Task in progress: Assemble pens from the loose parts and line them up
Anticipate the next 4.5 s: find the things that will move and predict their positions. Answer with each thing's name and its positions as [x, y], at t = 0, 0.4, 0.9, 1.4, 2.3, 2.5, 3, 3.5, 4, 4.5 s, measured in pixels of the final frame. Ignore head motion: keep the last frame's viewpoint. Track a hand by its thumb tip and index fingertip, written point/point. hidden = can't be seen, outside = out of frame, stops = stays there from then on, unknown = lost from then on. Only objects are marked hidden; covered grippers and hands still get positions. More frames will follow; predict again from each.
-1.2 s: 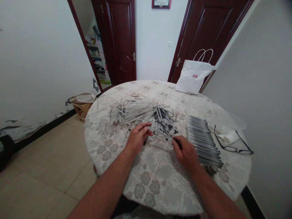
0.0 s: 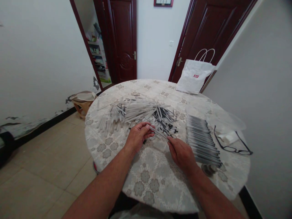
translucent gel pen: [161, 133] [160, 134] [160, 136] [163, 138] [201, 140] [201, 136] hidden hidden hidden hidden
left hand: [151, 126]/[151, 125] [152, 127]/[152, 126] [154, 129]/[154, 128] [157, 131]/[157, 130] [142, 121]/[142, 121] [136, 119]/[138, 120] [140, 123]/[140, 121] [138, 128]/[139, 125] [109, 119]/[109, 123] [115, 119]/[112, 121]
right hand: [170, 144]/[166, 138] [168, 144]/[165, 141] [168, 146]/[166, 144] [173, 146]/[170, 149] [209, 142]/[206, 142] [207, 139]/[203, 137] [170, 131]/[172, 131] [168, 132]/[171, 134] [167, 131]/[169, 132] [166, 132]/[167, 133]

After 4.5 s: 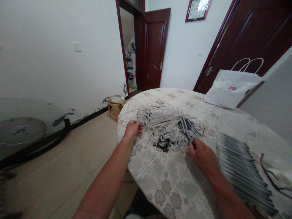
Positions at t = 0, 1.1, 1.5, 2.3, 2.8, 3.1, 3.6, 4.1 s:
translucent pen barrel: [136, 124] [160, 123] [159, 123] [159, 123] [160, 123] [173, 133] [165, 128] [161, 126]
black ink refill: [188, 137] [179, 137] [178, 137] [178, 138] [180, 133] [177, 136] hidden hidden
left hand: [143, 121]/[140, 123] [167, 125]/[165, 124] [167, 126]/[165, 125] [168, 127]/[167, 126] [169, 127]/[167, 126] [179, 137]/[179, 136] [167, 127]/[168, 127] [165, 125]/[164, 124]
right hand: [191, 145]/[192, 146] [185, 145]/[184, 145] [185, 145]/[184, 146] [186, 145]/[185, 145] [193, 141]/[189, 139] [186, 144]/[184, 141] [183, 146]/[180, 145] [169, 151]/[168, 151]

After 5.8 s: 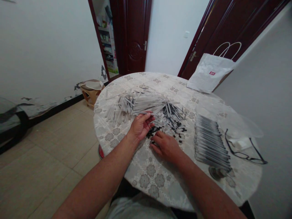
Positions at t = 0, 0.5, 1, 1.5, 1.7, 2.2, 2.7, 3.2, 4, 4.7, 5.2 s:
translucent pen barrel: [145, 113] [152, 118] [155, 120] [154, 120] [154, 120] [155, 121] [155, 121] [155, 121] [155, 121] [172, 115] [173, 114]
small black pen tip: [152, 142] [168, 125] [167, 125] [166, 125] [167, 125] [167, 125] [167, 126] [167, 127] [167, 127] hidden hidden
left hand: [151, 114]/[150, 113] [158, 120]/[157, 117] [162, 124]/[161, 121] [163, 124]/[162, 122] [163, 124]/[162, 122] [164, 125]/[163, 123] [164, 126]/[164, 124] [164, 126]/[164, 124] [164, 125]/[163, 125] [162, 134]/[163, 133] [162, 133]/[162, 131]
right hand: [152, 144]/[152, 142] [170, 126]/[169, 125] [167, 126]/[167, 125] [167, 128]/[167, 125] [168, 127]/[167, 126] [167, 129]/[167, 128] [169, 128]/[166, 134] [169, 128]/[166, 133] [168, 128]/[168, 135] [179, 123]/[177, 121] [180, 123]/[178, 121]

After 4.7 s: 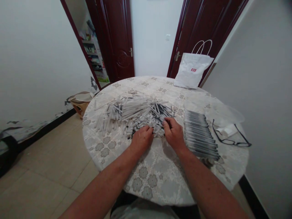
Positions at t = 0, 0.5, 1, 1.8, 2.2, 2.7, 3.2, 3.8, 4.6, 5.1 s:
translucent pen barrel: [157, 115] [158, 114] [157, 114] [146, 125] [145, 123] [145, 125] [146, 124] [198, 125] [195, 127] hidden
translucent pen cap: hidden hidden hidden [131, 116] [133, 117] [136, 120] hidden hidden hidden hidden
left hand: [152, 135]/[153, 134] [152, 135]/[152, 132] [154, 137]/[155, 136] [130, 116]/[130, 113] [134, 116]/[134, 115] [134, 116]/[134, 116] [142, 119]/[141, 115] [130, 115]/[129, 113] [118, 120]/[119, 119] [124, 130]/[124, 128]
right hand: [165, 122]/[163, 120] [165, 122]/[163, 120] [164, 122]/[163, 120] [155, 132]/[152, 130] [154, 131]/[152, 128] [152, 131]/[151, 131] [150, 130]/[149, 129] [200, 127]/[196, 126] [201, 130]/[195, 129] [165, 127]/[167, 128]

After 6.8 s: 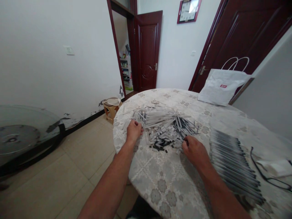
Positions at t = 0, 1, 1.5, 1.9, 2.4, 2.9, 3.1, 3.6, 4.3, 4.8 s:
translucent pen barrel: [136, 122] [153, 123] [154, 125] [164, 135] [169, 138] [159, 131] [159, 131] [160, 132] stops
black ink refill: [181, 134] [173, 133] [172, 134] [169, 137] hidden hidden hidden hidden hidden hidden
small black pen tip: hidden hidden hidden hidden hidden hidden [166, 149] [173, 139] stops
left hand: [141, 125]/[140, 124] [162, 127]/[159, 126] [162, 129]/[161, 127] [173, 140]/[173, 138] [174, 143]/[176, 141] [163, 132]/[161, 129] [164, 133]/[162, 130] [166, 134]/[165, 132] [170, 137]/[169, 134] [170, 138]/[170, 136]
right hand: [185, 142]/[184, 142] [181, 140]/[178, 138] [180, 140]/[177, 139] [179, 140]/[175, 138] [187, 136]/[179, 129] [177, 148]/[175, 146] [168, 151]/[169, 151] [175, 141]/[176, 140] stops

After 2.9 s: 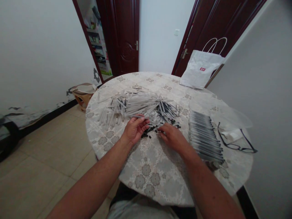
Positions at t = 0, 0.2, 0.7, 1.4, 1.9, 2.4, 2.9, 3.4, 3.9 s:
translucent pen barrel: [141, 119] [141, 119] [142, 120] [143, 120] [143, 120] [145, 121] [146, 122] stops
small black pen tip: hidden [149, 136] [156, 125] [156, 123] [156, 123] [158, 124] stops
left hand: [145, 119]/[143, 117] [147, 120]/[144, 118] [149, 121]/[147, 119] [152, 124]/[151, 121] [153, 124]/[153, 122] stops
right hand: [160, 133]/[158, 132] [151, 138]/[152, 137] [158, 127]/[158, 126] [157, 126]/[157, 125] [158, 126]/[157, 126] [160, 127]/[159, 125] [159, 127]/[158, 129] [159, 127]/[158, 133] [158, 128]/[157, 131]

